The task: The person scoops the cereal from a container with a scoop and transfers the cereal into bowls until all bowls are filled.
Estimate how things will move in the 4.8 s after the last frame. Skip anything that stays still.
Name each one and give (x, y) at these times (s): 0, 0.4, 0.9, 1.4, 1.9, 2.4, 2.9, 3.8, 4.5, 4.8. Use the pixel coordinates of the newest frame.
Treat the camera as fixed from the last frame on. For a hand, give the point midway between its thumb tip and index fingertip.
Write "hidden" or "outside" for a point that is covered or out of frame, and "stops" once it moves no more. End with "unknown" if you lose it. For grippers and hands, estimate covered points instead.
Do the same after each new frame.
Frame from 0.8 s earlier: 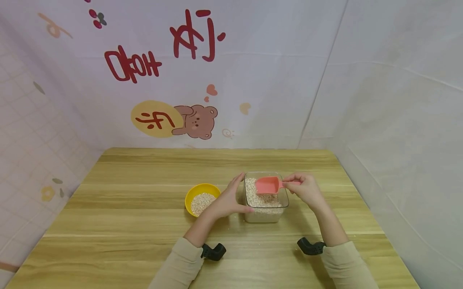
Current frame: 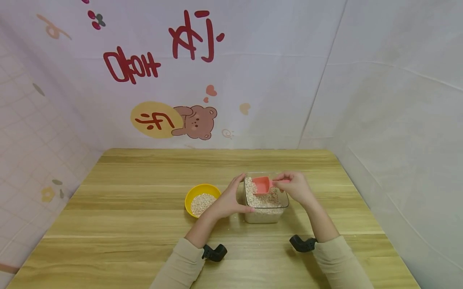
pink plastic scoop: (264, 185) (260, 186) (261, 185) (265, 186) (268, 185) (270, 183) (268, 183) (249, 184) (232, 188) (228, 189)
right hand: (273, 183) (268, 185) (270, 183) (276, 183) (279, 183) (282, 183) (282, 182) (262, 183) (245, 185) (239, 185)

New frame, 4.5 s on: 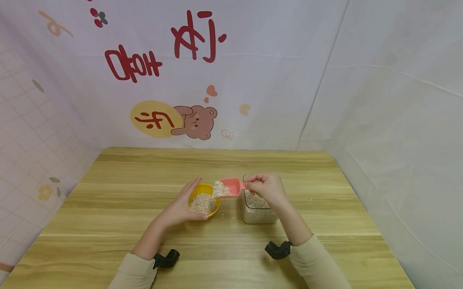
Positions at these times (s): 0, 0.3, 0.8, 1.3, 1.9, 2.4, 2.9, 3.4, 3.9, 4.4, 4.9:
pink plastic scoop: (232, 188) (227, 189) (223, 190) (219, 191) (219, 188) (219, 188) (221, 188) (227, 188) (242, 185) (254, 185) (265, 187)
right hand: (245, 185) (239, 185) (233, 187) (228, 185) (227, 182) (228, 184) (232, 184) (239, 184) (256, 183) (269, 184) (281, 186)

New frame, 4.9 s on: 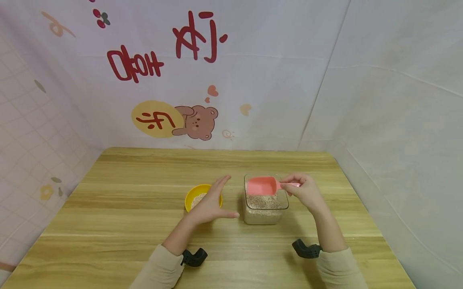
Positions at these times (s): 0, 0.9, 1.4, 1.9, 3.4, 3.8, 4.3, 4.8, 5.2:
pink plastic scoop: (266, 186) (275, 193) (273, 197) (271, 198) (265, 196) (266, 193) (269, 191) (270, 188) (267, 186)
left hand: (235, 195) (251, 192) unknown
right hand: (282, 185) (290, 190) (287, 196) (284, 197) (277, 194) (280, 191) (284, 191) (285, 189) (282, 186)

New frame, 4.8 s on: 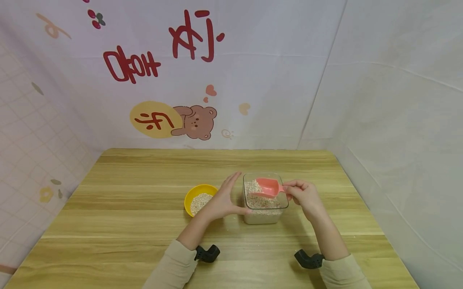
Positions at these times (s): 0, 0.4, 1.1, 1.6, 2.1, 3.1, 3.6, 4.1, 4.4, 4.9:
pink plastic scoop: (269, 188) (266, 186) (253, 184) (240, 187) (232, 188) (222, 190) (219, 190) (217, 188) stops
left hand: (247, 191) (241, 191) (221, 193) (209, 196) (200, 200) unknown
right hand: (285, 189) (281, 186) (267, 184) (254, 186) (246, 185) (232, 185) (227, 185) (223, 182) stops

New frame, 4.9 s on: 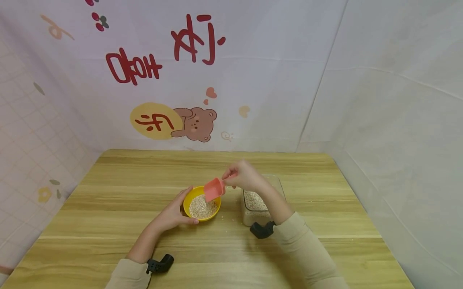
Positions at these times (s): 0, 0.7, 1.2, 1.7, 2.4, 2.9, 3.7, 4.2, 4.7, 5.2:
pink plastic scoop: (216, 189) (222, 187) (225, 186) (234, 186) (254, 185) (267, 185) (271, 191) (269, 192) (264, 193) (258, 192)
left hand: (195, 204) (196, 205) (197, 202) (201, 199) (220, 195) (236, 195) (249, 194) (251, 194) unknown
right hand: (223, 183) (233, 182) (237, 182) (247, 183) (269, 183) (283, 185) (285, 190) (282, 191) (274, 191) (267, 189)

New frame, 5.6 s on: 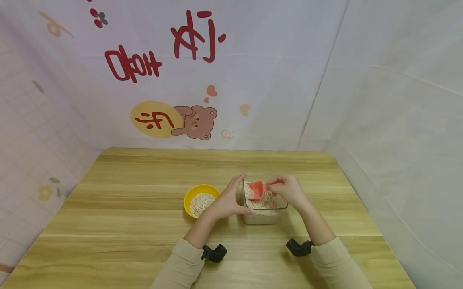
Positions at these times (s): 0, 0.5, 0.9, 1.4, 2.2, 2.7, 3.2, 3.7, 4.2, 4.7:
pink plastic scoop: (258, 190) (261, 188) (264, 187) (267, 185) (264, 182) (253, 184) (243, 185) (234, 187) (228, 189) (223, 190)
right hand: (266, 188) (272, 184) (277, 185) (280, 184) (278, 182) (267, 184) (257, 184) (248, 185) (240, 185) (234, 187)

